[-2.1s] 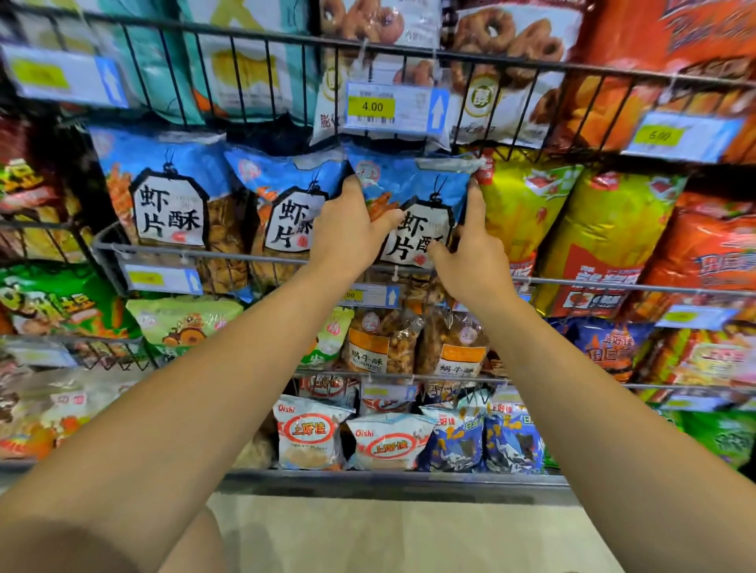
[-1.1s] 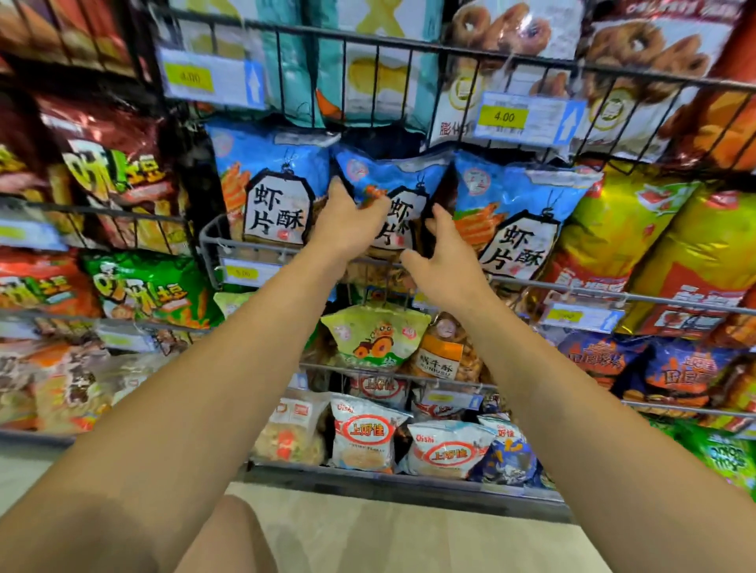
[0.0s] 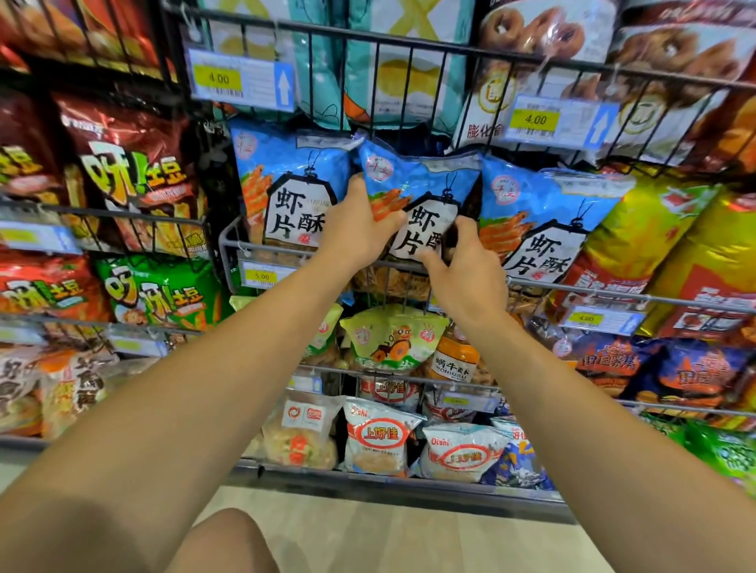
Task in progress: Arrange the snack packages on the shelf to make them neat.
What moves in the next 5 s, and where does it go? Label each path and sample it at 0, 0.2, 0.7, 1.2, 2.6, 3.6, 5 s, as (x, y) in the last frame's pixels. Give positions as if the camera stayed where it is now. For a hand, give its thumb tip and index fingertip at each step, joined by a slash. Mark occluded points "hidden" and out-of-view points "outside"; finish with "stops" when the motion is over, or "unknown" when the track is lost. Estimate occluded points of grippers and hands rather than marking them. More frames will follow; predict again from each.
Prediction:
teal snack bag: (272, 41) (272, 41) (272, 41) (272, 41) outside outside outside
teal snack bag: (405, 61) (405, 61) (405, 61) (405, 61) outside outside outside
white chocolate doughnut bag: (537, 59) (537, 59) (537, 59) (537, 59) (537, 59) (537, 59) (560, 6)
white chocolate doughnut bag: (667, 83) (667, 83) (667, 83) (667, 83) (667, 83) (667, 83) (680, 19)
left hand: (405, 208)/(373, 186) (408, 217)/(377, 210) (261, 188)/(218, 152) (263, 191)/(231, 150) outside outside (606, 24)/outside
right hand: (421, 243)/(454, 220) (423, 243)/(459, 219) (298, 228)/(333, 167) (302, 222)/(327, 161) outside outside (649, 32)/outside

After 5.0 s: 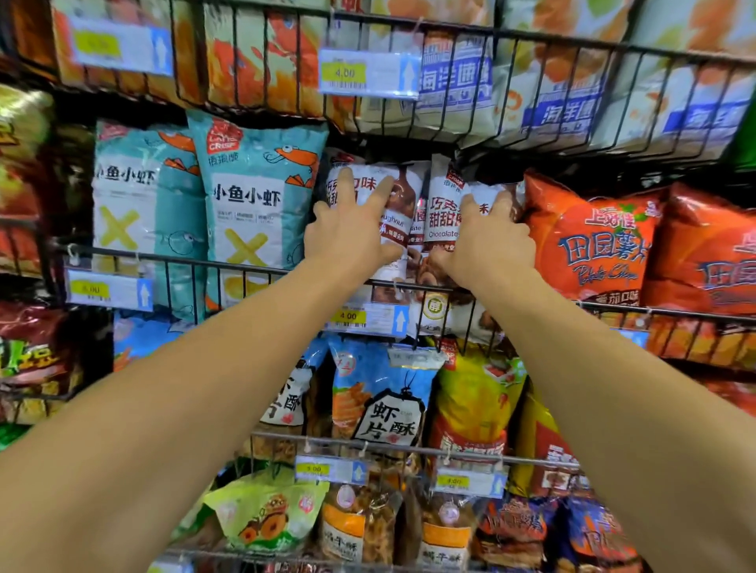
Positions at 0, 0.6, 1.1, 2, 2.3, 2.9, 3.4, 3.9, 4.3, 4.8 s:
white chocolate doughnut bag: (376, 230) (372, 226) (355, 221) (313, 304) stops
white chocolate doughnut bag: (467, 236) (464, 232) (467, 237) (494, 222) stops
red potato chip bag: (591, 248) (591, 248) (591, 248) (556, 265) (560, 265) (556, 256) (572, 246) (588, 249) stops
red potato chip bag: (706, 266) (706, 266) (706, 266) (718, 251) (732, 258) (698, 262) (702, 258) (697, 272) stops
striped prawn cracker bag: hidden hidden outside outside outside outside outside outside outside (738, 292)
left hand: (401, 246)/(386, 175) (390, 234)/(374, 174) (437, 245)/(424, 188) (622, 293)/(639, 218) (629, 291)/(637, 219) (625, 291)/(604, 234) (634, 287)/(607, 226) outside outside outside
right hand: (435, 249)/(474, 189) (427, 245)/(473, 175) (483, 261)/(495, 221) (709, 281)/(734, 225) (735, 293)/(736, 232) (678, 289)/(685, 243) (689, 300)/(687, 243) outside outside outside

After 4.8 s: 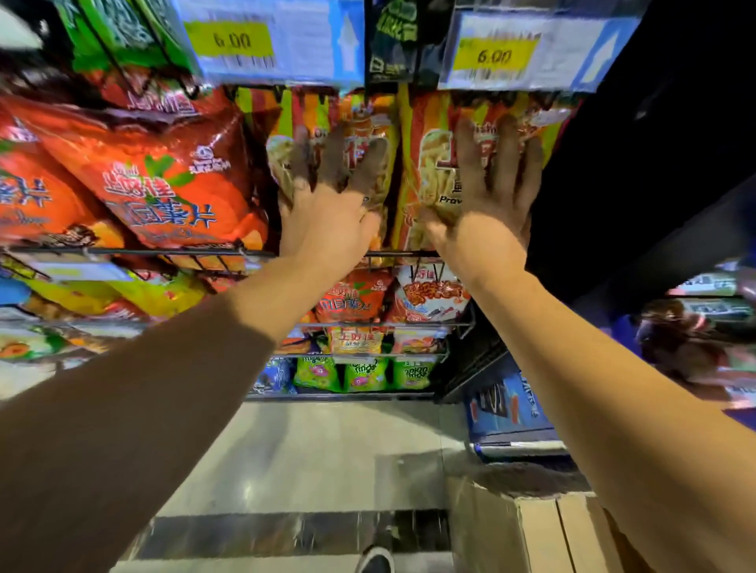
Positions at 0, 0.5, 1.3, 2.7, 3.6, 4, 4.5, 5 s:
striped prawn cracker bag: (472, 165) (474, 176) (474, 186) stops
left hand: (368, 210)/(344, 207) (379, 212)/(351, 154) outside unknown
right hand: (427, 201)/(465, 148) (432, 226)/(474, 146) unknown

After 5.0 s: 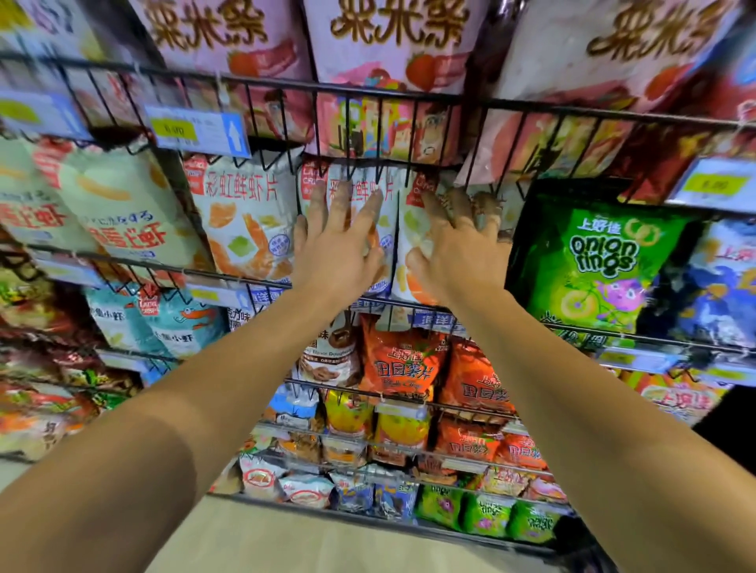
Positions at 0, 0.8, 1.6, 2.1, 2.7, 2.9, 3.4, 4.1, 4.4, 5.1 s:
white rainbow shrimp chip bag: (449, 242) (428, 248) stops
white rainbow shrimp chip bag: (246, 219) (246, 219) (259, 218) (270, 218) (241, 211) (243, 224) stops
pale green squid snack bag: (128, 207) (128, 207) (140, 201) (141, 205) (112, 215) (112, 215) (133, 208) (148, 209) (103, 210) (119, 218)
pale green squid snack bag: (26, 195) (26, 195) (26, 195) (26, 195) (26, 195) (26, 195) (41, 186) (55, 184) (7, 194) (11, 191)
white Powers for Life bag: hidden (20, 20) (20, 20) (20, 20) (20, 20) (20, 20) (20, 20) (20, 20) (20, 20) outside
left hand: (380, 241)/(374, 188) (105, 239)/(85, 189) (171, 224)/(140, 162) (162, 219)/(138, 160) (56, 213)/(40, 162) outside (57, 215)/(19, 151) (57, 201)/(35, 149) outside outside
right hand: (419, 247)/(438, 213) (188, 250)/(204, 187) (217, 235)/(244, 181) (216, 223)/(252, 172) (174, 251)/(186, 201) (90, 246)/(94, 179) (89, 224)/(113, 165) (87, 219)/(122, 157) (53, 217)/(66, 147) outside

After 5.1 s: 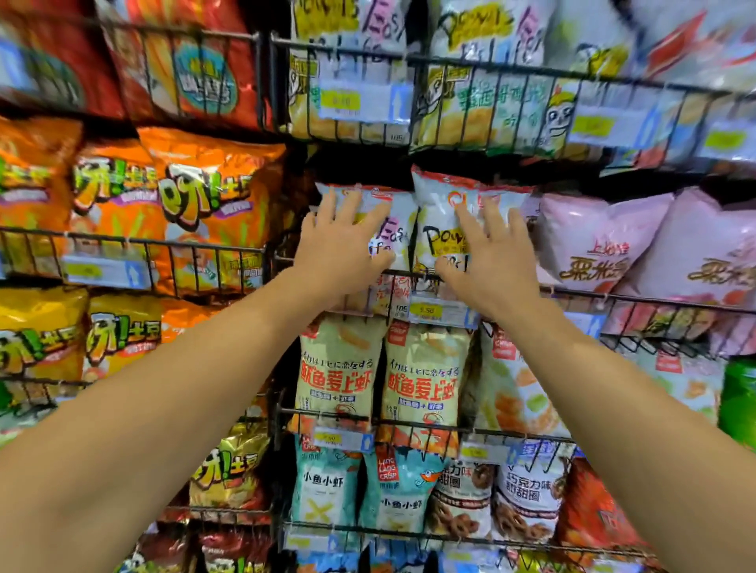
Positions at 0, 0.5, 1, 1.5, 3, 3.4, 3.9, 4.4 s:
pink corn stick bag: (597, 254) (597, 254) (597, 254) (597, 254) (581, 245) (582, 247) (590, 247) (589, 243)
pink corn stick bag: (703, 266) (703, 266) (703, 266) (703, 266) (675, 254) (660, 257) (683, 256) (681, 260)
left hand: (392, 248)/(382, 198) (359, 215)/(315, 173) (354, 215)/(323, 168) (383, 234)/(358, 192) (586, 270)/(591, 207) (615, 260)/(591, 208) (606, 250)/(583, 212) (461, 201)/(447, 184)
right hand: (437, 255)/(459, 204) (444, 246)/(462, 203) (450, 255)/(466, 208) (551, 270)/(558, 229) (666, 267)/(703, 216) (647, 277)/(694, 220) (672, 272)/(688, 239) (561, 259)/(560, 235)

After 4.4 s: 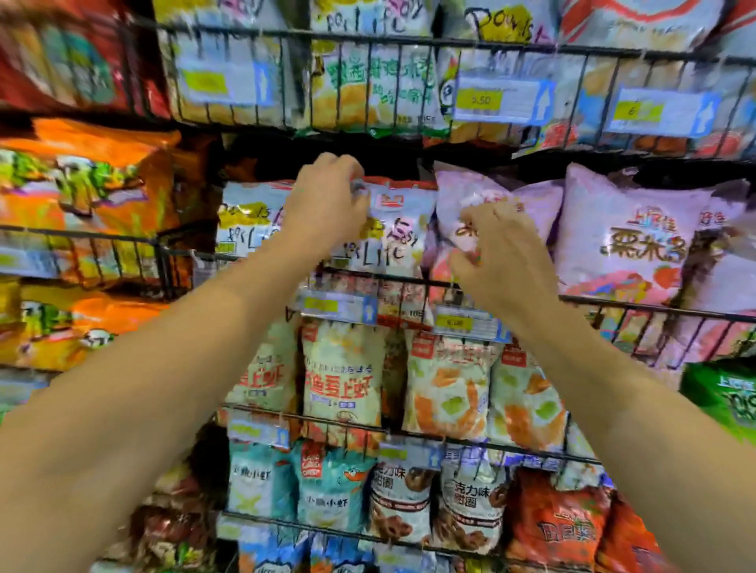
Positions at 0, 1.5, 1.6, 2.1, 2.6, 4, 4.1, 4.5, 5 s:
white Powers for Life bag: (250, 230) (250, 230) (250, 230) (274, 233) (245, 222) (268, 218) (263, 220) (263, 220) hidden
pink corn stick bag: (723, 295) (723, 295) (723, 295) (723, 295) (723, 295) (723, 295) (723, 295) (723, 295) (748, 265)
left hand: (361, 188)/(352, 170) (312, 175)/(294, 151) (293, 189)/(274, 154) (282, 213)/(270, 181) (246, 205)/(231, 178) (272, 219)/(242, 168) (318, 244)/(293, 187) (634, 339)/(587, 284) (672, 276)/(662, 212)
right hand: (461, 250)/(465, 224) (393, 229)/(410, 198) (394, 230)/(414, 197) (368, 247)/(385, 202) (271, 179)/(310, 184) (334, 250)/(352, 198) (388, 273)/(405, 218) (740, 398)/(740, 324) outside

